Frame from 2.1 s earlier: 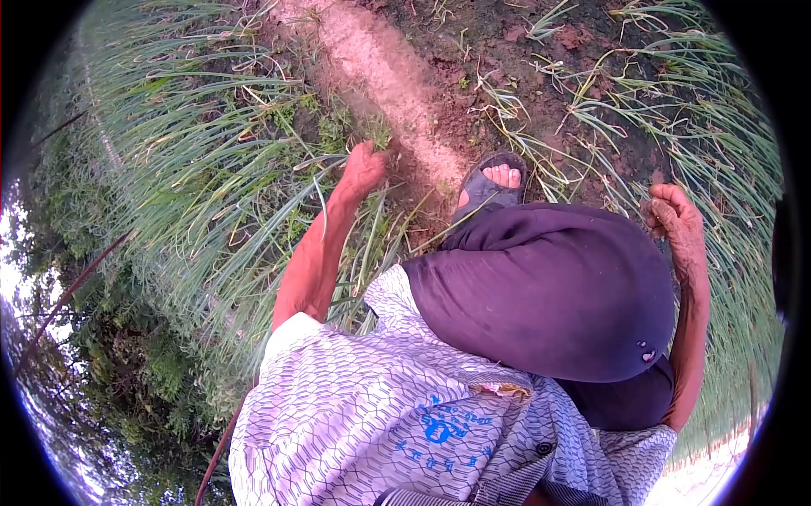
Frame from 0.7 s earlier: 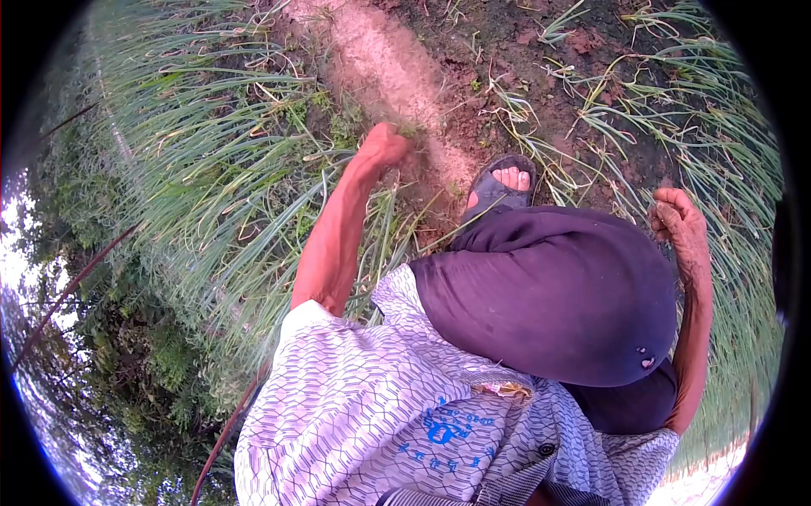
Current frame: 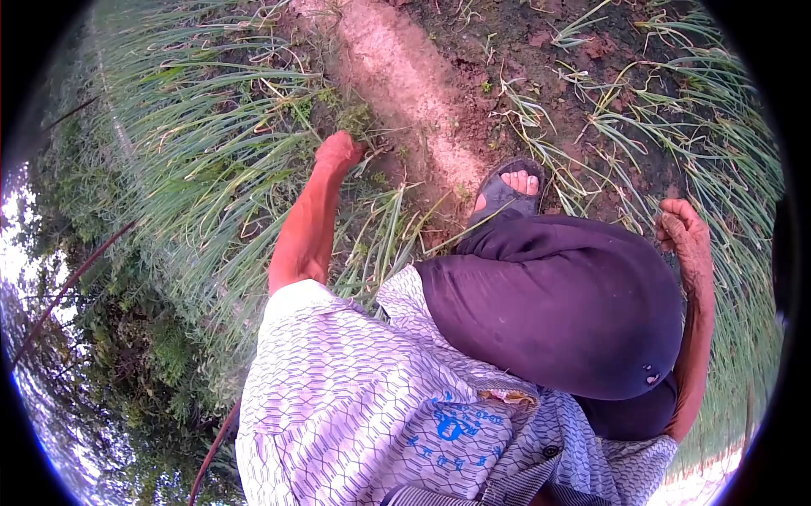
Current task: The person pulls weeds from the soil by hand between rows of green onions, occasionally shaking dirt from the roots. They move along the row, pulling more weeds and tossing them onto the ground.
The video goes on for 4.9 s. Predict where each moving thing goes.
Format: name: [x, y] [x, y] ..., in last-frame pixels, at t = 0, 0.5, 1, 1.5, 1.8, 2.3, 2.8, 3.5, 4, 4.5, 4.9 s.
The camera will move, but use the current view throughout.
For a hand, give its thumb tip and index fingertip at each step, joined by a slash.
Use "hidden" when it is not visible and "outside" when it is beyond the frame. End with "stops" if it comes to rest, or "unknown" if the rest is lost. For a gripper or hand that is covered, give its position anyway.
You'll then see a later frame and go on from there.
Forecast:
bunch of leafy green weeds: [351, 126] [309, 115] [335, 107] [337, 101] [324, 103] [333, 80] [327, 114] [340, 101] [343, 98] [329, 133] [332, 135]
left hand: [364, 145]/[346, 147] [320, 121]/[323, 124] [356, 114]/[343, 121] [353, 118]/[354, 122] [343, 102]/[344, 106] [349, 83]/[353, 89] [338, 124]/[340, 119] [351, 115]/[347, 118] [351, 114]/[348, 113] [332, 151]/[327, 147] [338, 155]/[331, 154]

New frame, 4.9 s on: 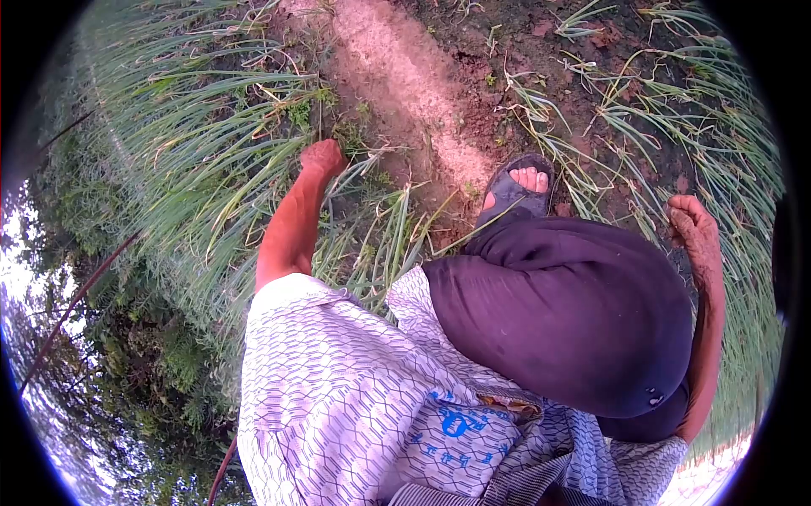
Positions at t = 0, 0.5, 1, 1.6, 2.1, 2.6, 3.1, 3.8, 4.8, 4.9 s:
bunch of leafy green weeds: [332, 137] [303, 116] [229, 97] [314, 23] [301, 17] [383, 39] [383, 53] [394, 50] [403, 54] [402, 52]
small muddy wad of weeds: hidden hidden [674, 216] hidden hidden [722, 228] [682, 136] [645, 147] [611, 120] [635, 125]
left hand: [339, 157]/[332, 156] [317, 127]/[314, 128] [232, 90]/[243, 78] [335, 26]/[322, 32] [302, 10]/[307, 20] [408, 41]/[407, 45] [405, 52]/[374, 42] [415, 55]/[399, 48] [419, 51]/[393, 38] [418, 49]/[394, 38]
right hand: [674, 210]/[670, 206] [673, 208]/[669, 203] [681, 211]/[676, 203] [689, 233]/[684, 223] [686, 226]/[681, 218] [725, 236]/[718, 233] [675, 142]/[678, 133] [650, 154]/[645, 145] [615, 121]/[616, 119] [633, 131]/[635, 136]

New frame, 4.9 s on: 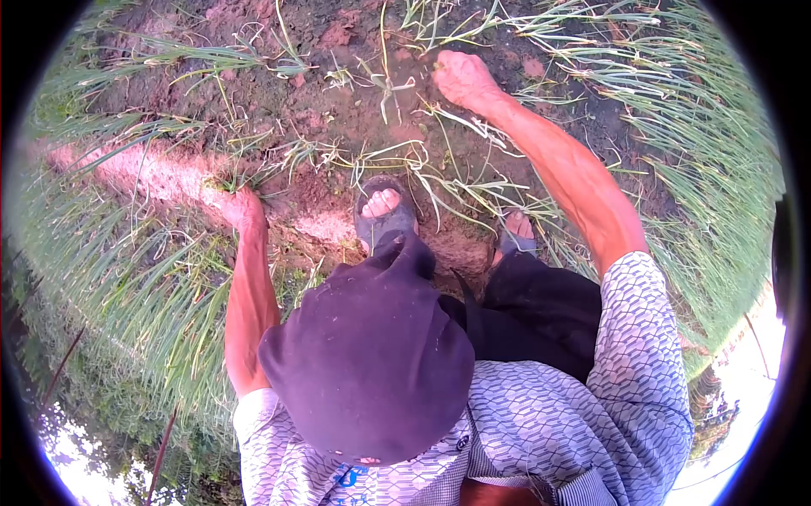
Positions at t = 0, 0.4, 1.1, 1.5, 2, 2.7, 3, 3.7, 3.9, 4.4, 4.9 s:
bunch of leafy green weeds: [232, 182] [233, 184] [231, 183] [229, 199] [280, 215] [300, 229] [328, 226] [612, 221] [639, 233] [633, 240] [611, 225]
small muddy wad of weeds: [435, 68] [434, 144] [586, 123] [579, 95] [585, 83] [565, 80] [551, 95] [592, 115] [627, 132] [606, 183] [609, 184]
left hand: [237, 173]/[223, 175] [236, 174]/[230, 178] [234, 173]/[234, 178] [247, 187]/[247, 200] [295, 208]/[292, 218] [317, 225]/[317, 230] [361, 227]/[356, 230] [647, 280]/[637, 275] [658, 285]/[649, 280] [650, 300]/[645, 286] [659, 300]/[652, 286]
right hand: [436, 75]/[444, 76] [451, 152]/[448, 144] [584, 131]/[586, 134] [570, 98]/[582, 98] [577, 79]/[585, 79] [560, 82]/[559, 82] [554, 100]/[559, 98] [589, 121]/[590, 121] [622, 133]/[616, 136] [603, 198]/[603, 194] [606, 189]/[606, 189]

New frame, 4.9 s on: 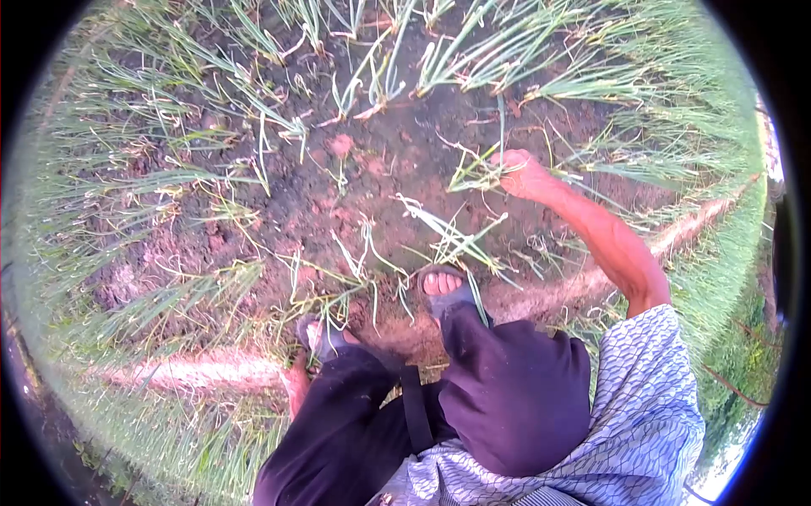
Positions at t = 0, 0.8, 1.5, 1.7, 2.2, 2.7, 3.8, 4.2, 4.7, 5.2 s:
small muddy wad of weeds: [495, 168] hidden hidden hidden hidden hidden [313, 69] [259, 84] [263, 72] [214, 127]
left hand: [524, 327]/[486, 327] [515, 263]/[474, 259] [501, 232]/[464, 233] [501, 243]/[467, 247] [492, 255]/[459, 261] [471, 262]/[441, 273] [409, 282]/[390, 298] [346, 307]/[339, 318] [318, 355]/[320, 360] [324, 377]/[329, 379]
right hand: [496, 177]/[498, 176] [492, 31]/[497, 34] [500, 33]/[505, 28] [475, 35]/[478, 31] [415, 27]/[415, 22] [396, 52]/[393, 47] [315, 65]/[315, 64] [268, 85]/[267, 80] [261, 72]/[264, 68] [225, 121]/[222, 122]

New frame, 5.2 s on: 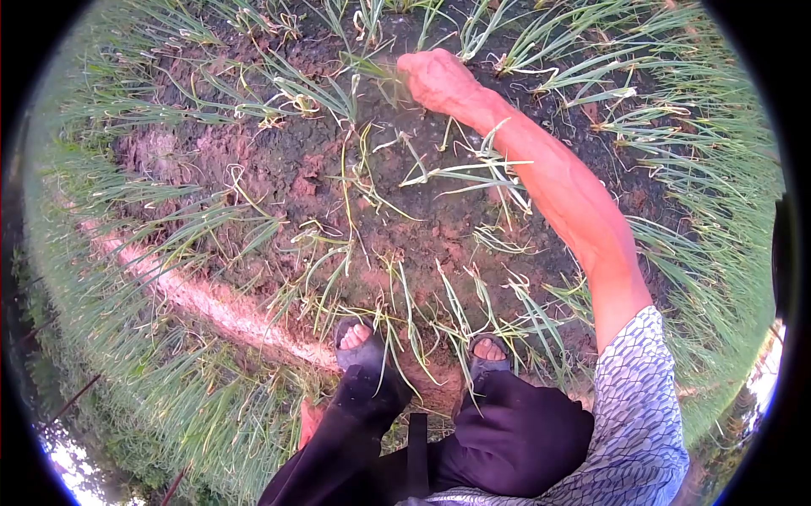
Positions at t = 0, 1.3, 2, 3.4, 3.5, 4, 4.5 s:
bunch of leafy green weeds: hidden [300, 296] [499, 219] hidden hidden hidden hidden
small muddy wad of weeds: [400, 78] [332, 267] [514, 218] hidden hidden hidden hidden
left hand: [340, 381]/[341, 384] [354, 312]/[361, 289] [461, 321]/[476, 240] [452, 32]/[443, 2] outside [423, 139]/[415, 129] [443, 140]/[422, 126]
right hand: [418, 83]/[413, 81] [326, 310]/[322, 265] [497, 236]/[501, 215] [616, 450]/[628, 442] [628, 431]/[640, 421] [627, 404]/[639, 391] [690, 275]/[689, 267]

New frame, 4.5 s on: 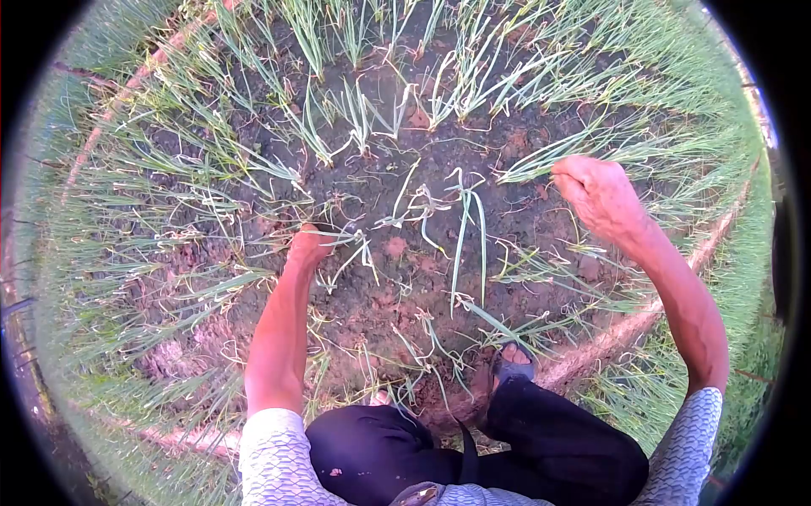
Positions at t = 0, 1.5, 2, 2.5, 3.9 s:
small tuft of thin weeds: hidden [380, 57] [362, 65] [309, 89] [263, 107]
right hand: [568, 179]/[560, 173] [383, 64]/[388, 64] [361, 67]/[362, 64] [313, 97]/[305, 95] [266, 103]/[264, 96]

